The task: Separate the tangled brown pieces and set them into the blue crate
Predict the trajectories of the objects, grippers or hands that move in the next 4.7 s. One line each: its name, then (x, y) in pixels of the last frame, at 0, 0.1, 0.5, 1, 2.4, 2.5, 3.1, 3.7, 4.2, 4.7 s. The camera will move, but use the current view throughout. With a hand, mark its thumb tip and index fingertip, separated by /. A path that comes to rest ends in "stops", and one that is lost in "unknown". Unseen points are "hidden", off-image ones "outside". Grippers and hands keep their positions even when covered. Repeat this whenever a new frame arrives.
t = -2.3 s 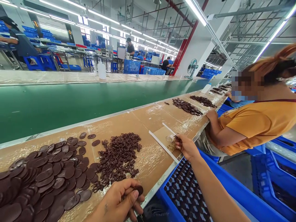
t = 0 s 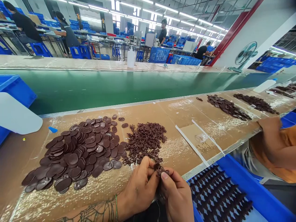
left hand: (161, 172)/(156, 174) (159, 171)/(155, 174) (158, 172)/(156, 174) (157, 175)/(157, 177) (159, 177)/(156, 181) (159, 177)/(157, 180) (160, 178)/(157, 180) (159, 178)/(155, 181) (161, 178)/(156, 181) (162, 177)/(159, 177)
right hand: (162, 173)/(159, 176) (162, 172)/(159, 175) (160, 174)/(157, 174) (160, 170)/(156, 175) (161, 169)/(162, 181) (161, 169)/(162, 182) (162, 170)/(164, 186) (163, 170)/(165, 186) (164, 169)/(167, 186) (163, 169)/(162, 180)

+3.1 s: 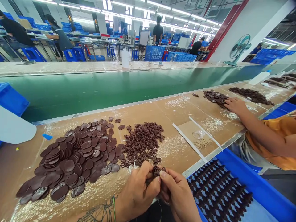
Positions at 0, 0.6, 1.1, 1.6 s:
right hand: (160, 170)/(163, 186) (161, 169)/(164, 185) (162, 169)/(166, 185) (161, 168)/(161, 180)

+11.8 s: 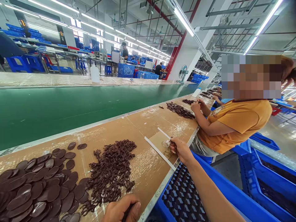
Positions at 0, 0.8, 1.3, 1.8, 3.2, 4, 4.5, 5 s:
brown oval plastic base: hidden hidden (128, 203) (126, 198) (127, 202) (126, 207) (126, 208) (128, 206)
small brown plastic figure: (172, 144) (173, 143) (175, 174) (132, 202) (127, 202) (128, 203) (129, 203) (130, 201)
right hand: (170, 137)/(172, 142) (170, 138)/(173, 142) (175, 172)/(173, 174) (134, 203)/(131, 203) (127, 200)/(130, 213) (130, 199)/(133, 214) stops

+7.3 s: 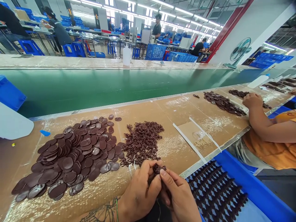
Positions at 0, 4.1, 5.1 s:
brown oval plastic base: (156, 169) outside outside
small brown plastic figure: (160, 168) outside outside
right hand: (162, 170)/(159, 185) outside outside

